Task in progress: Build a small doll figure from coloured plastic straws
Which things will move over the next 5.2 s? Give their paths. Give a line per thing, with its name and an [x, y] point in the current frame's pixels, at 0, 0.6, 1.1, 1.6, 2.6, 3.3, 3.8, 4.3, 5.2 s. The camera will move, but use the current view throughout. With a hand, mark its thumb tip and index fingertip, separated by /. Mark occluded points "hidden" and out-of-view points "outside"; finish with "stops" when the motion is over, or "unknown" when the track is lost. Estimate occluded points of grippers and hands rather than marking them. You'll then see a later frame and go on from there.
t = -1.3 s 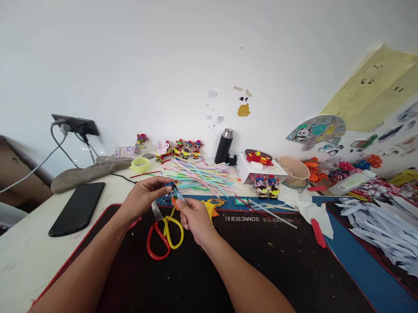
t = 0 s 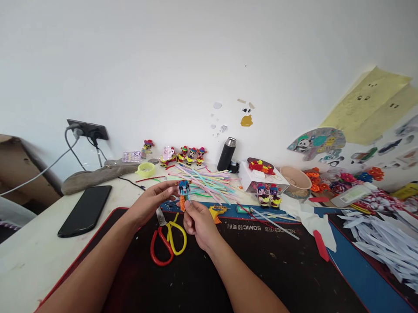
left hand: [176, 188]/[181, 184] [181, 192]/[182, 197] [181, 194]/[182, 198] [181, 191]/[181, 185] [184, 194]/[180, 190] [181, 191]/[181, 187] [186, 203]/[187, 196] [186, 203]/[186, 199] [189, 207]/[187, 203]
right hand: [186, 200]/[184, 211] [184, 201]/[182, 211] [183, 201]/[184, 212] [184, 201]/[186, 213] [183, 202]/[187, 215] [182, 203]/[185, 215] [182, 202]/[184, 214] [188, 197]/[183, 209] [194, 195]/[182, 209]

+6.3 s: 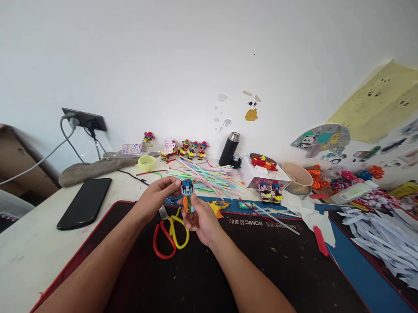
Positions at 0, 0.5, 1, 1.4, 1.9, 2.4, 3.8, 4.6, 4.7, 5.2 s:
left hand: [183, 181]/[181, 188] [184, 181]/[179, 189] [189, 187]/[182, 189] [188, 187]/[180, 190] [189, 188]/[180, 191] [188, 187]/[179, 192] [178, 175]/[177, 188] [142, 160]/[141, 169] [128, 155]/[129, 170] [180, 182]/[185, 183]
right hand: [191, 192]/[181, 204] [190, 193]/[181, 205] [190, 193]/[183, 204] [190, 193]/[185, 206] [188, 194]/[185, 207] [188, 194]/[186, 208] [192, 192]/[181, 203] [198, 189]/[183, 202] stops

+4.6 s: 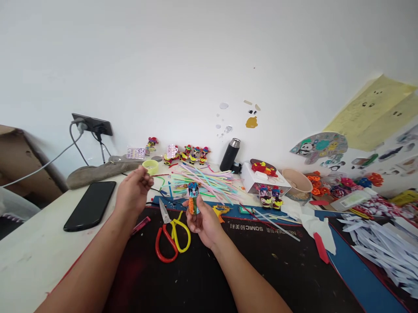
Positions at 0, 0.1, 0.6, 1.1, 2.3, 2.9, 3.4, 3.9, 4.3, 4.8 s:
left hand: [148, 164]/[147, 173] [135, 160]/[135, 174] [184, 186]/[187, 188] [191, 191]/[192, 197] [193, 196]/[193, 196] [193, 195]/[190, 196] [194, 196]/[191, 197] [194, 196]/[191, 197] [193, 193]/[193, 194] [188, 190]/[191, 193]
right hand: [200, 194]/[185, 206] [202, 193]/[185, 205] [203, 193]/[186, 207] [198, 194]/[183, 210] [192, 198]/[186, 209] [190, 200]/[184, 211] [190, 199]/[185, 212] [190, 200]/[185, 212] [191, 199]/[184, 212] [195, 196]/[181, 209]

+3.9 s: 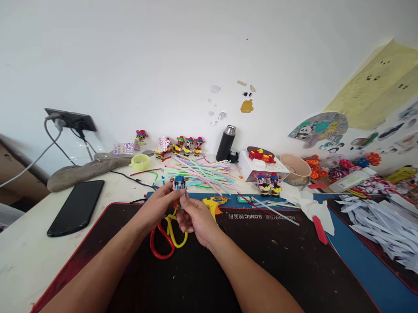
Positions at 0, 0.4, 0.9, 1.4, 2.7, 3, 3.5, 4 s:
small blue and orange straw doll: [180, 188] [180, 189] [184, 187] [184, 187] [185, 187] [185, 187] [168, 176] [175, 184]
left hand: [187, 190]/[184, 191] [185, 187]/[186, 188] [179, 184]/[184, 187] [183, 191]/[184, 189] [184, 192]/[186, 189] [183, 191]/[187, 188] [170, 177]/[173, 178] [176, 184]/[174, 183]
right hand: [182, 194]/[179, 207] [183, 194]/[178, 207] [187, 190]/[174, 204] [185, 191]/[175, 204] [184, 192]/[178, 205] [184, 192]/[178, 205] [189, 188]/[176, 202] [209, 200]/[197, 211]

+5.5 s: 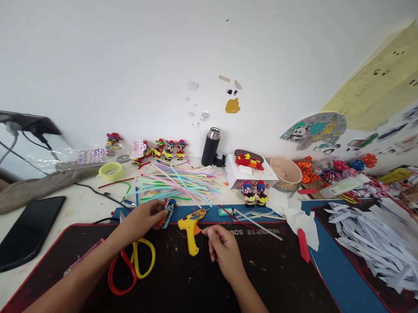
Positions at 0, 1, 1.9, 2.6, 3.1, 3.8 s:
yellow hot glue gun: [190, 228] [190, 228] [190, 228] [189, 229] [189, 231] [203, 218]
long pale yellow straw: hidden hidden [172, 150] [170, 187] [168, 194] [170, 195]
left hand: [173, 211]/[169, 208] [176, 164]/[179, 165] [158, 159]/[154, 164] [145, 204]/[144, 206] [144, 212]/[146, 213] [150, 216]/[149, 220]
right hand: [208, 227]/[202, 235] [201, 235]/[196, 247] [203, 236]/[198, 244] [182, 254]/[193, 240] [198, 250]/[198, 243] [209, 231]/[211, 227]

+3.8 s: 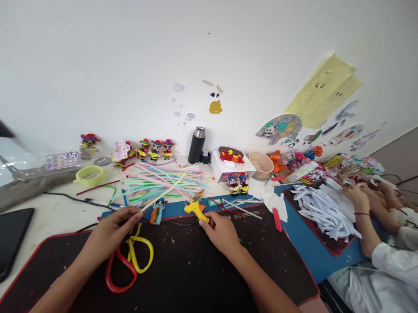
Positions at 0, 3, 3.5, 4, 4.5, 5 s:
long pale yellow straw: [163, 192] [172, 274] [176, 289] [192, 277] [175, 243] [166, 252]
short bright yellow straw piece: [138, 230] [138, 230] [138, 230] [130, 229] [120, 227] [113, 235]
left hand: [145, 213]/[143, 219] [136, 272]/[128, 292] [138, 258]/[131, 277] [141, 227]/[139, 228] [122, 211]/[116, 217] [112, 215]/[108, 223]
right hand: [202, 221]/[203, 218] [157, 257]/[153, 261] [145, 296]/[157, 298] [168, 261]/[178, 268] [170, 209]/[171, 223] [172, 212]/[170, 225]

